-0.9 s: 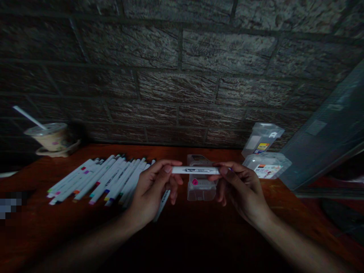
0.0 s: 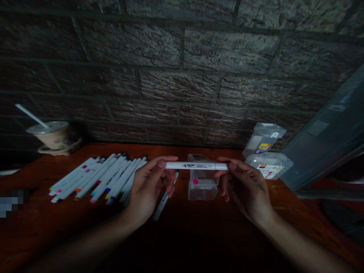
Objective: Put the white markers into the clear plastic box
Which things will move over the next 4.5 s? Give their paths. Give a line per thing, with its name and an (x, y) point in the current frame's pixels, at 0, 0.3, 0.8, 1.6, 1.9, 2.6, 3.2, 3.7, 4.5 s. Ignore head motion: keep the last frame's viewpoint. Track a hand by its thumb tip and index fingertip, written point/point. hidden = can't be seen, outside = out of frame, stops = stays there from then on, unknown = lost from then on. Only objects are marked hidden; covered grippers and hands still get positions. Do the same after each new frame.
white marker with purple ends: (197, 166) (197, 166) (197, 166) (199, 166) (199, 172) (200, 173) (199, 175) (199, 174) (198, 169)
left hand: (169, 162)/(177, 159) (172, 164)/(178, 160) (167, 162)/(177, 158) (171, 166)/(178, 160) (181, 172)/(180, 168) (180, 174)/(183, 169) (183, 175)/(182, 172) (180, 173)/(183, 170) (170, 167)/(178, 161)
right hand: (229, 163)/(219, 159) (227, 164)/(220, 162) (229, 163)/(219, 162) (229, 165)/(222, 168) (216, 175)/(220, 172) (218, 173)/(215, 169) (216, 175)/(215, 173) (219, 172)/(215, 171) (227, 166)/(219, 165)

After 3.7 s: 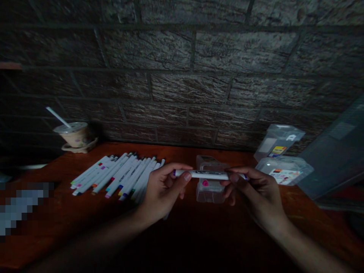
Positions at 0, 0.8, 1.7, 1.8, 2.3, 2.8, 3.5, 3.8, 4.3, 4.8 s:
left hand: (190, 174)/(192, 171) (181, 167)/(188, 162) (175, 166)/(188, 161) (175, 167)/(188, 161) (181, 163)/(188, 161) (190, 172)/(192, 168) (192, 173)/(192, 171) (195, 177)/(192, 173) (192, 174)/(192, 172) (191, 171)/(192, 170)
right hand: (230, 175)/(226, 174) (240, 169)/(231, 168) (245, 166)/(233, 168) (245, 166)/(234, 169) (240, 166)/(229, 167) (227, 175)/(226, 169) (229, 175)/(227, 173) (226, 179)/(228, 175) (227, 176)/(226, 174) (228, 174)/(227, 174)

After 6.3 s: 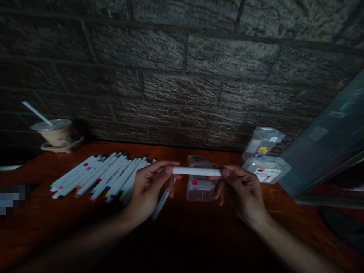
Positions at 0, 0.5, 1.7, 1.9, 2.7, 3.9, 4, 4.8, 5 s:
left hand: (173, 167)/(178, 163) (171, 165)/(179, 161) (176, 169)/(181, 163) (182, 173)/(183, 167) (182, 174)/(183, 171) (167, 163)/(178, 160) (167, 163)/(178, 161) (172, 164)/(181, 162) (175, 167)/(181, 165)
right hand: (224, 171)/(215, 168) (226, 167)/(216, 164) (219, 173)/(216, 167) (214, 175)/(215, 171) (213, 176)/(215, 174) (228, 166)/(217, 164) (227, 166)/(216, 164) (228, 165)/(216, 169) (221, 170)/(217, 166)

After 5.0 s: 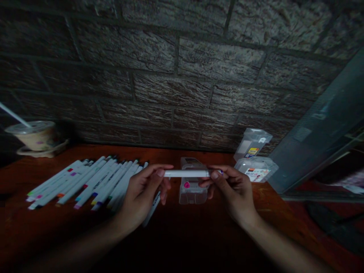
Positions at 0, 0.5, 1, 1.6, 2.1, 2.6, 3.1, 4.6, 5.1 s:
left hand: (166, 171)/(172, 168) (177, 181)/(174, 176) (175, 178)/(174, 177) (167, 176)/(170, 172) (163, 170)/(170, 167) (156, 169)/(169, 167) (156, 168)/(168, 165) (175, 178)/(177, 176) (166, 171)/(174, 168)
right hand: (212, 172)/(208, 168) (202, 180)/(206, 176) (205, 178)/(207, 178) (207, 177)/(205, 177) (216, 172)/(206, 175) (215, 170)/(204, 170) (218, 170)/(206, 172) (206, 175)/(207, 177) (212, 170)/(206, 172)

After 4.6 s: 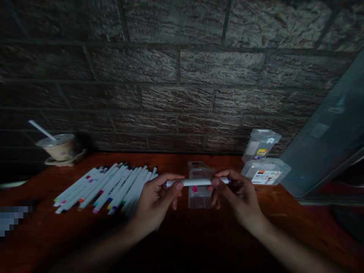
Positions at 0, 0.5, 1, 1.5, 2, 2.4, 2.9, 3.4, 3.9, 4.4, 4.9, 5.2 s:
left hand: (181, 183)/(184, 181) (173, 176)/(180, 173) (167, 174)/(178, 172) (166, 176)/(177, 174) (180, 183)/(181, 179) (182, 183)/(181, 181) (177, 180)/(180, 177) (170, 175)/(178, 171) (165, 174)/(175, 168) (164, 174)/(175, 167) (164, 174)/(174, 166) (164, 174)/(171, 167)
right hand: (211, 179)/(213, 181) (217, 174)/(212, 176) (223, 171)/(210, 173) (226, 169)/(212, 173) (211, 182)/(211, 180) (209, 182)/(210, 181) (214, 177)/(213, 179) (221, 173)/(213, 181) (224, 171)/(214, 173) stops

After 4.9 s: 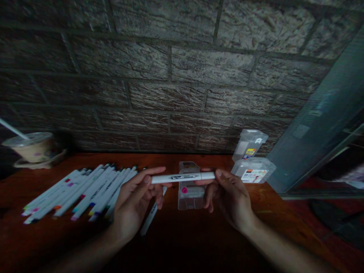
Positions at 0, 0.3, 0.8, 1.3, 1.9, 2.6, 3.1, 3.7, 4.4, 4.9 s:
white marker with purple ends: (183, 177) (182, 178) (183, 179) (183, 178) (184, 177) (174, 188) (202, 174) (204, 169) (218, 187) (222, 195)
left hand: (153, 175)/(164, 167) (153, 176)/(161, 168) (151, 176)/(160, 172) (150, 176)/(160, 171) (151, 175)/(161, 173) (161, 175)/(165, 171) (204, 183)/(212, 168) (209, 180)/(205, 173) (211, 194)/(214, 178) (211, 197)/(212, 181)
right hand: (216, 171)/(203, 173) (216, 170)/(202, 174) (214, 171)/(204, 175) (212, 172)/(204, 177) (213, 172)/(202, 176) (187, 206)/(188, 203) (205, 184)/(206, 177) (199, 189)/(203, 184) (204, 188)/(200, 180) (204, 189)/(202, 179)

